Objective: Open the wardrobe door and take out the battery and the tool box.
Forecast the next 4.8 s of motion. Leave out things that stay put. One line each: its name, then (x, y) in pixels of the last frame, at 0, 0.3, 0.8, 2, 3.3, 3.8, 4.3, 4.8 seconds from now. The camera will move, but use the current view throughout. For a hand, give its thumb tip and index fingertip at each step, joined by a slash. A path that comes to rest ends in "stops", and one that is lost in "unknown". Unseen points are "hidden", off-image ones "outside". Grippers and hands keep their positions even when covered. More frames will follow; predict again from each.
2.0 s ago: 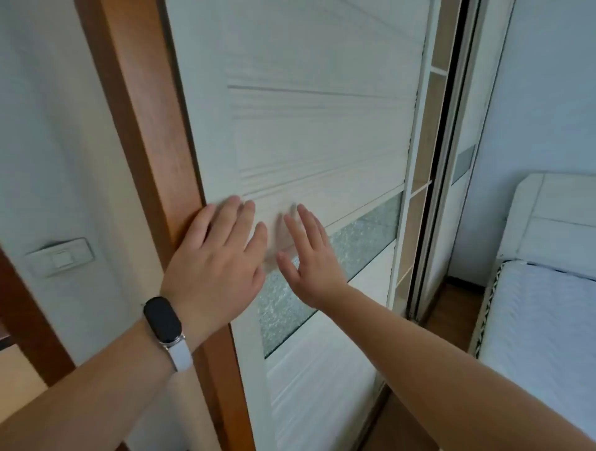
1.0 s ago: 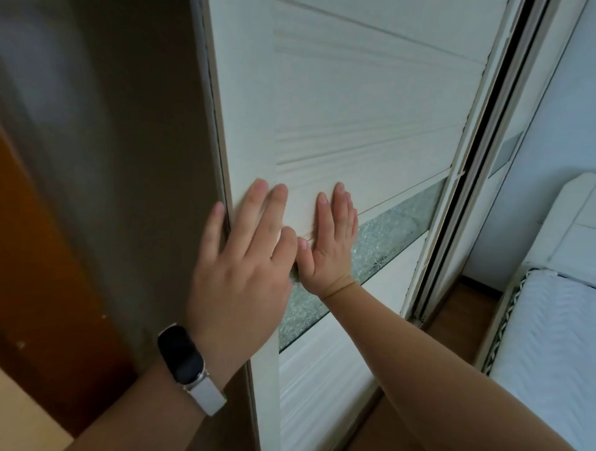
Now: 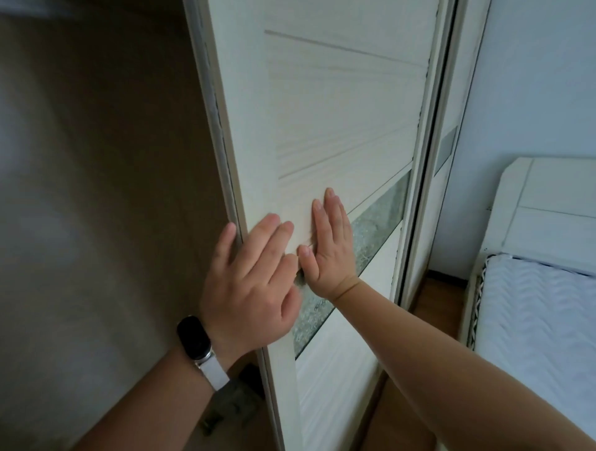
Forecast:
white sliding wardrobe door: (326, 205) (342, 195) (358, 177) (396, 149) (390, 356) stops
left hand: (288, 267)/(283, 257) (307, 250)/(309, 230) (333, 232)/(335, 217) (375, 195)/(375, 185) (284, 338)/(273, 322) (235, 382)/(220, 378) (235, 396)/(218, 392) (235, 421)/(220, 419)
right hand: (303, 234)/(318, 198) (327, 215)/(339, 187) (342, 206)/(353, 180) (383, 175)/(389, 152) (333, 316)/(330, 296) (274, 350)/(269, 337) (265, 367)/(261, 358) (265, 388)/(264, 376)

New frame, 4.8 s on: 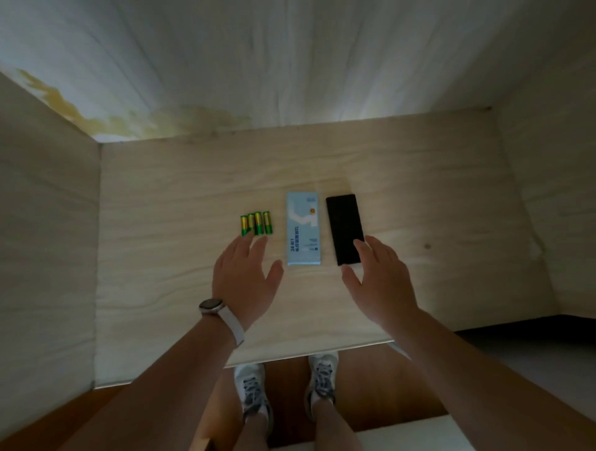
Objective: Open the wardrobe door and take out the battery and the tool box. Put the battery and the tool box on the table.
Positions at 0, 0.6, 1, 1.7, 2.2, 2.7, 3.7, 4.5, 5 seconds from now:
black rectangular tool box: (346, 229) (345, 227) (346, 229) (347, 242) (334, 284) outside hidden hidden hidden
pair of green and yellow batteries: (248, 224) (246, 221) (240, 221) (244, 235) (145, 288) outside hidden hidden hidden
left hand: (276, 263)/(262, 239) (251, 228)/(238, 217) (243, 225)/(234, 221) (248, 242)/(252, 246) (176, 277)/(180, 283) outside unknown
right hand: (346, 266)/(358, 241) (334, 239)/(361, 219) (329, 240)/(355, 224) (341, 250)/(351, 238) (327, 298)/(347, 279) outside unknown

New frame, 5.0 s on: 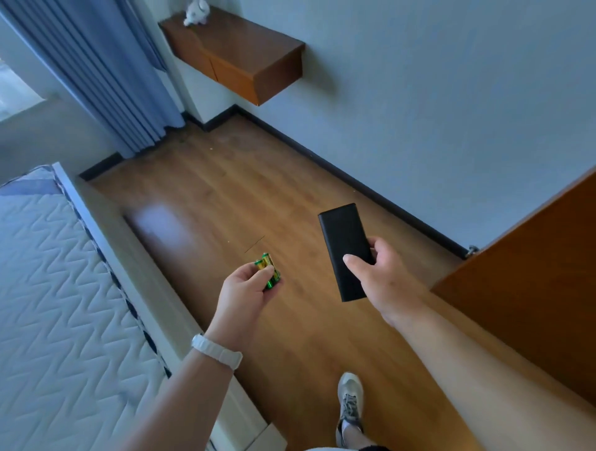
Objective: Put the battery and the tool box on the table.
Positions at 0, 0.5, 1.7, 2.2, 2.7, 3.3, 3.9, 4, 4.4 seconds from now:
black rectangular tool box: (347, 252) (334, 189) (254, 30) (228, 17) (193, 1) (219, 17) (240, 32) (240, 35) (241, 41)
pair of green and yellow batteries: (267, 271) (253, 226) (215, 58) (197, 50) (172, 22) (194, 31) (226, 37) (230, 41) (235, 43)
left hand: (269, 267)/(273, 268) (253, 219)/(258, 222) (215, 51)/(217, 53) (197, 44)/(200, 47) (170, 15)/(171, 18) (194, 26)/(195, 28) (225, 33)/(225, 34) (229, 35)/(229, 39) (234, 40)/(229, 39)
right hand: (346, 254)/(351, 244) (332, 191)/(335, 183) (254, 29)/(256, 29) (227, 17)/(229, 15) (193, 2)/outside (218, 18)/(221, 16) (239, 33)/(241, 34) (240, 35)/(243, 37) (241, 41)/(245, 44)

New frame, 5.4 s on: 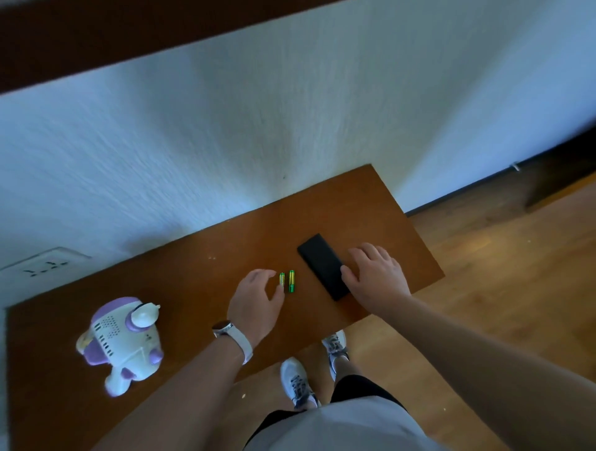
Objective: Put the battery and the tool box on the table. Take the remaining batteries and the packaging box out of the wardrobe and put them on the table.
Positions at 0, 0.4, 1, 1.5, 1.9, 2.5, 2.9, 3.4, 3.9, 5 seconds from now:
left hand: (280, 286)/(273, 272) (328, 287)/(323, 263) outside outside outside outside outside outside outside outside
right hand: (343, 264)/(348, 251) (392, 287)/(398, 268) outside outside outside outside outside outside outside outside

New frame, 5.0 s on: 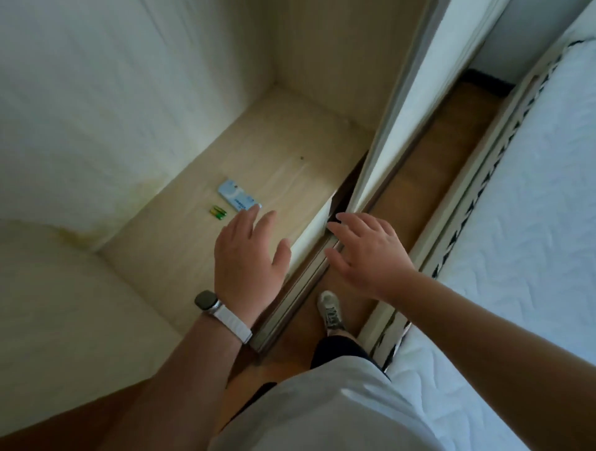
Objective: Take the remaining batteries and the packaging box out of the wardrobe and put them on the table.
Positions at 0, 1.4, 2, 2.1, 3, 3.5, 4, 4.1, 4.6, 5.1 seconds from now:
light blue packaging box: (239, 197) (239, 197) (238, 203) (237, 203) (225, 186) (202, 163) (184, 179) (183, 181) (215, 291) outside
pair of green and yellow batteries: (218, 212) (218, 212) (219, 216) (217, 216) (194, 201) (158, 191) (160, 227) (163, 238) (235, 384) outside
left hand: (281, 243)/(269, 219) (218, 216)/(206, 214) (223, 213)/(214, 219) (221, 215)/(214, 219) (199, 198)/(201, 199) (162, 188)/(168, 190) (156, 223)/(168, 222) (156, 234)/(170, 230) (223, 384)/(236, 368) outside
right hand: (327, 249)/(330, 226) (234, 208)/(241, 192) (236, 215)/(241, 194) (235, 213)/(240, 196) (227, 190)/(227, 184) (206, 168)/(206, 161) (193, 181)/(190, 175) (194, 180)/(189, 177) (231, 280)/(220, 280) outside

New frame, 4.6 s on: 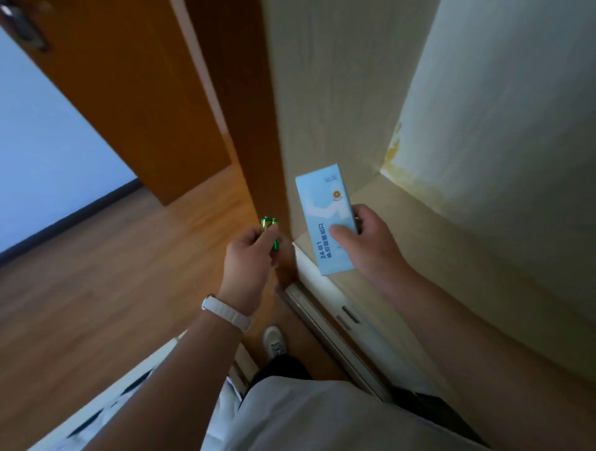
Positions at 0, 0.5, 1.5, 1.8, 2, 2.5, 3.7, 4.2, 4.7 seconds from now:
light blue packaging box: (328, 219) (92, 225) outside outside outside outside outside outside outside
pair of green and yellow batteries: (270, 232) (40, 277) outside outside outside outside outside outside outside
left hand: (272, 225)/(279, 233) (40, 270)/(52, 273) outside outside outside outside outside outside outside
right hand: (334, 229)/(336, 224) (99, 231)/(99, 222) outside outside outside outside outside outside outside

